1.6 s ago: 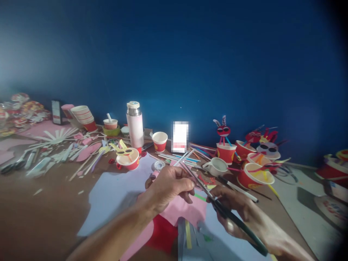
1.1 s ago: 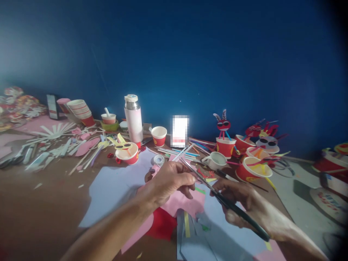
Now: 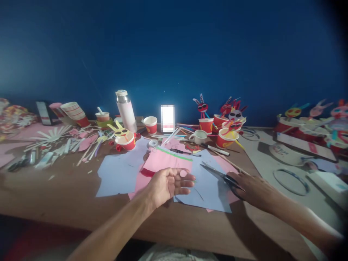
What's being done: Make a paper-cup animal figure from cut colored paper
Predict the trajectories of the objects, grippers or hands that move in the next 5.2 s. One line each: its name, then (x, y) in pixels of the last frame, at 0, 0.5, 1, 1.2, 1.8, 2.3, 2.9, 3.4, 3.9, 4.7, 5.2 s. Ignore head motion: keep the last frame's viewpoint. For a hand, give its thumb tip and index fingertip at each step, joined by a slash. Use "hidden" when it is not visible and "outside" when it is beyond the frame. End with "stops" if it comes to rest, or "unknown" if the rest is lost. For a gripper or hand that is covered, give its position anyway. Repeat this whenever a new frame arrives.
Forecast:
black-handled scissors: (226, 178) (233, 185) (197, 197) (197, 196) (197, 196) (198, 196) (202, 200) (231, 176) (226, 179) (233, 178) (233, 178)
small pink paper circle: (183, 173) (182, 182) (188, 180) (188, 180) (189, 183) (189, 183) (188, 184) (186, 182) (188, 194) (169, 193) (185, 179)
pink paper sheet with green stripe: (169, 161) (169, 161) (169, 161) (169, 161) (169, 161) (169, 161) (169, 161) (169, 161) (169, 161) (174, 144) (235, 122)
left hand: (181, 172)/(188, 172) (184, 183)/(184, 185) (188, 178)/(187, 181) (189, 177)/(188, 181) (189, 182)/(189, 185) (189, 182)/(189, 185) (188, 183)/(185, 188) (184, 179)/(187, 185) (186, 188)/(188, 197) (167, 188)/(169, 193) (197, 169)/(199, 172)
right hand: (238, 187)/(229, 179) (231, 191)/(225, 179) (200, 216)/(196, 203) (203, 214)/(196, 203) (205, 215)/(196, 204) (202, 212)/(199, 207) (206, 216)/(201, 207) (240, 187)/(234, 176) (224, 181)/(220, 172) (196, 150)/(193, 149) (257, 144)/(254, 140)

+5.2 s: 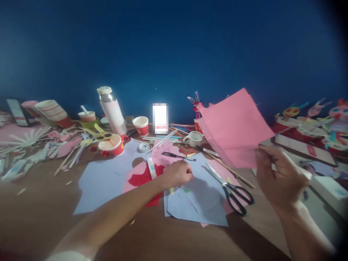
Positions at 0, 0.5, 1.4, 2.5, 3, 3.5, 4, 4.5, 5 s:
small pink paper circle: (177, 191) (191, 177) stops
pink paper sheet with green stripe: (235, 129) (229, 134) (161, 191) (147, 197) (181, 187) (168, 179) (156, 170) (145, 161) (145, 160)
left hand: (191, 177)/(193, 181) (175, 151)/(186, 166) unknown
right hand: (259, 153)/(255, 148) (242, 172)/(235, 171) (202, 183)/(192, 175) (224, 226)/(193, 227) (190, 176)/(191, 177) (175, 167)/(186, 173) (232, 182)/(229, 176) (236, 191)/(232, 183) unknown

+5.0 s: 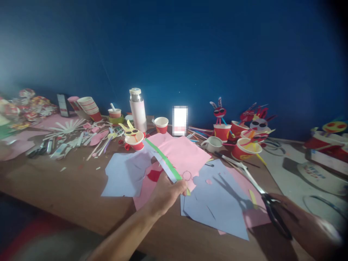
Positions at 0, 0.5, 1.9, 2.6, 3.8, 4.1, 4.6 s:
black-handled scissors: (249, 196) (251, 193) (204, 195) stops
pink paper sheet with green stripe: (178, 155) (179, 149) (180, 155) (181, 156) (181, 155) (181, 155) (185, 157)
left hand: (186, 184)/(185, 191) (186, 174)/(182, 179) (187, 178)/(188, 181) (191, 182)/(194, 187) (189, 183)/(191, 187) (189, 183)/(188, 187) (190, 180)/(191, 181)

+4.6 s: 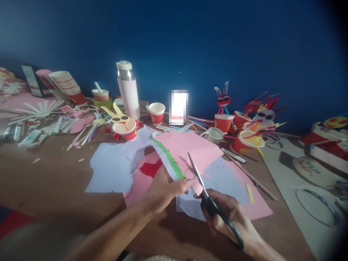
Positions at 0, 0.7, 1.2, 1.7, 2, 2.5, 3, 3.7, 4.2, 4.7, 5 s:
black-handled scissors: (207, 198) (203, 199) (203, 201) (205, 203) (205, 204) (205, 206) (205, 205) (201, 200) (201, 203) (202, 205) (203, 207)
pink paper sheet with green stripe: (186, 152) (186, 151) (187, 152) (189, 155) (191, 156) (192, 158) (194, 163) (194, 159) (203, 159) (204, 162) (205, 162)
left hand: (192, 181)/(192, 182) (190, 174)/(188, 171) (189, 177)/(184, 173) (186, 179)/(182, 173) (182, 179)/(181, 173) (181, 181)/(180, 173) (185, 177)/(184, 169) (182, 167)/(181, 157) (181, 169)/(180, 155) stops
right hand: (211, 217)/(195, 201) (202, 214)/(190, 196) (207, 218)/(193, 198) (205, 220)/(193, 200) (205, 222)/(194, 202) (203, 222)/(194, 202) (205, 223)/(194, 202) (199, 215)/(191, 195) (200, 219)/(191, 199) (203, 222)/(194, 205) (205, 222)/(195, 208)

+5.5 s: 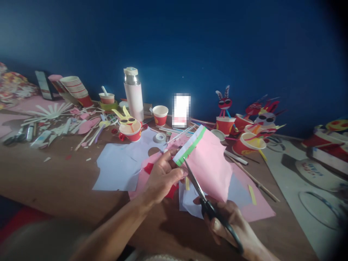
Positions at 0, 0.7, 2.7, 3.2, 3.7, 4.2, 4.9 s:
black-handled scissors: (206, 204) (207, 205) hidden hidden hidden (203, 211) (205, 209)
pink paper sheet with green stripe: (208, 162) (208, 165) (208, 178) (200, 178) (207, 186) (207, 180) (211, 178)
left hand: (187, 169)/(184, 152) (188, 170)/(185, 153) (198, 183)/(198, 196) (198, 184)/(203, 190) (188, 183)/(190, 173) (188, 169)/(191, 166) (193, 174)/(194, 174)

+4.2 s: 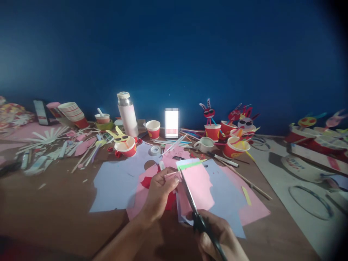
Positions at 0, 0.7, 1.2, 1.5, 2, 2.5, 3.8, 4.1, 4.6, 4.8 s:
black-handled scissors: (197, 217) (198, 215) (199, 214) (199, 215) (199, 216) (200, 216) (204, 216) stops
pink paper sheet with green stripe: (196, 186) (200, 184) (201, 185) (202, 186) (204, 188) (201, 188) (195, 186) stops
left hand: (179, 178)/(182, 175) (184, 182)/(185, 182) (185, 183)/(187, 184) (186, 182)/(188, 184) (185, 184)/(188, 183) (184, 182)/(187, 185) (184, 185)/(184, 188) (185, 186)/(186, 188) (185, 185)/(185, 187) (186, 184)/(186, 184)
right hand: (197, 234)/(188, 227) (203, 233)/(187, 223) (203, 233)/(187, 222) (202, 234)/(188, 223) (201, 234)/(188, 222) (202, 233)/(190, 227) (201, 234)/(196, 227) (204, 232)/(197, 228) (202, 233)/(193, 221) (201, 229)/(192, 219)

